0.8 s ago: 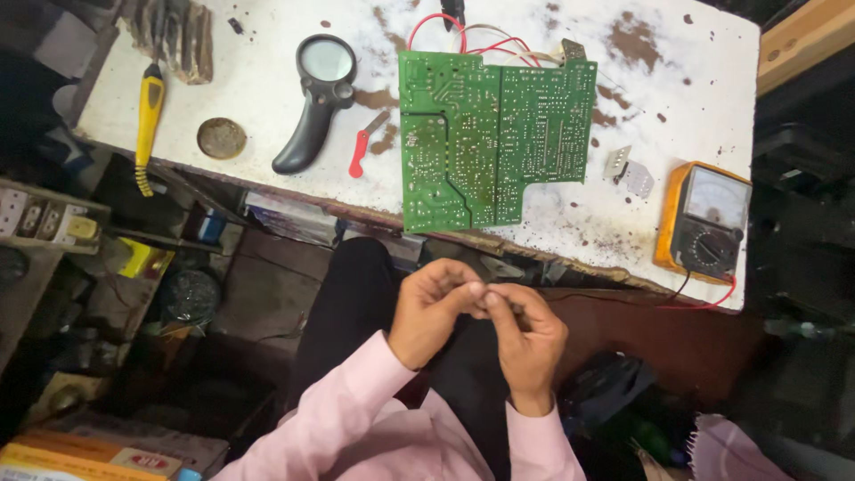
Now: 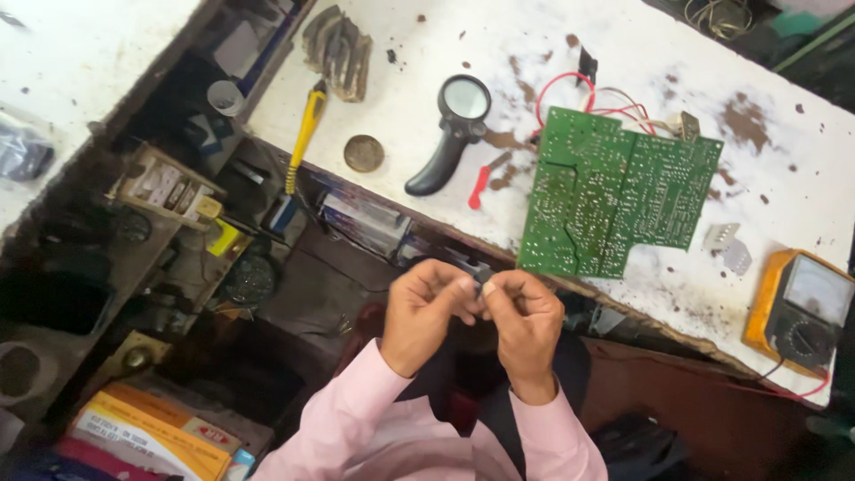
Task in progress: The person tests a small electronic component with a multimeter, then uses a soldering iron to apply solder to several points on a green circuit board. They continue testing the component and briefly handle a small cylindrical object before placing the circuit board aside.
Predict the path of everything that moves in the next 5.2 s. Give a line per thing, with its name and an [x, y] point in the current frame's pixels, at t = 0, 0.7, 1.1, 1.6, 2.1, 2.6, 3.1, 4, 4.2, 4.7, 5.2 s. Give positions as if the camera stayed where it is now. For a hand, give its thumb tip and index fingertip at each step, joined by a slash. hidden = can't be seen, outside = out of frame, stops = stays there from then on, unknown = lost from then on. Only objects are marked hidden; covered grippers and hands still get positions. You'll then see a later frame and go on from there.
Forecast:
green circuit board with wires: [615, 191] [615, 191] [615, 191] [615, 191] [615, 191] [615, 191] [615, 191] [651, 176] [710, 175] [751, 174] [811, 178]
small round flux tin: [363, 152] [370, 153] [373, 166] [374, 169] [379, 169] [368, 166] [364, 151] stops
tiny black electronic component: [478, 287] [354, 173] hidden hidden hidden [358, 169] [437, 187] [592, 222] [673, 227] hidden hidden
left hand: [462, 279]/[465, 283] [342, 163]/[343, 162] [365, 148]/[363, 160] [371, 152]/[372, 167] [372, 160]/[381, 171] [349, 165]/[358, 173] [338, 199]/[337, 204] [577, 219]/[577, 220] [656, 220]/[657, 220] [786, 209]/[777, 216] [803, 191]/[805, 189]
right hand: [493, 284]/[489, 286] [365, 169]/[384, 138] [367, 185]/[387, 170] [384, 184]/[387, 173] [372, 188]/[395, 174] [356, 186]/[385, 168] [366, 172]/[392, 143] [591, 254]/[641, 208] [702, 282]/[721, 221] [840, 289]/[797, 235] outside

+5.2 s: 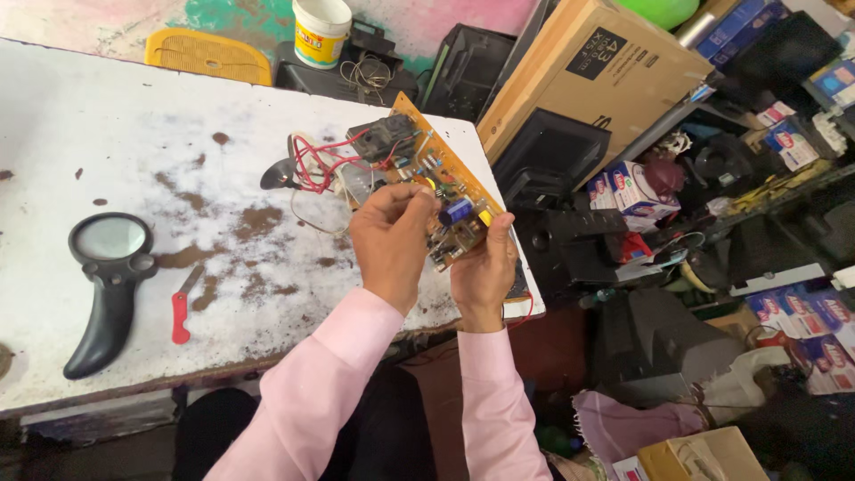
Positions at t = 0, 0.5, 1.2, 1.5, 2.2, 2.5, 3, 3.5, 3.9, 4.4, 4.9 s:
green circuit board with wires: [434, 180] [430, 181] [427, 181] [426, 183] [421, 184] [422, 182] [412, 186] [322, 235] [305, 272] [306, 265] [413, 181]
left hand: [426, 195]/[427, 193] [439, 184]/[441, 195] [440, 179]/[432, 199] [437, 179]/[430, 201] [432, 179]/[433, 198] [431, 179]/[434, 200] [422, 184]/[427, 201] [303, 260]/[310, 268] [250, 318]/[259, 317] [258, 313]/[268, 310] [425, 199]/[422, 208]
right hand: [512, 219]/[476, 193] [509, 218]/[470, 191] [503, 219]/[465, 197] [498, 218]/[461, 195] [495, 220]/[457, 198] [495, 219]/[457, 200] [485, 225]/[446, 211] [341, 315]/[339, 273] [264, 385]/[279, 332] [276, 367]/[287, 313] [484, 240]/[448, 215]

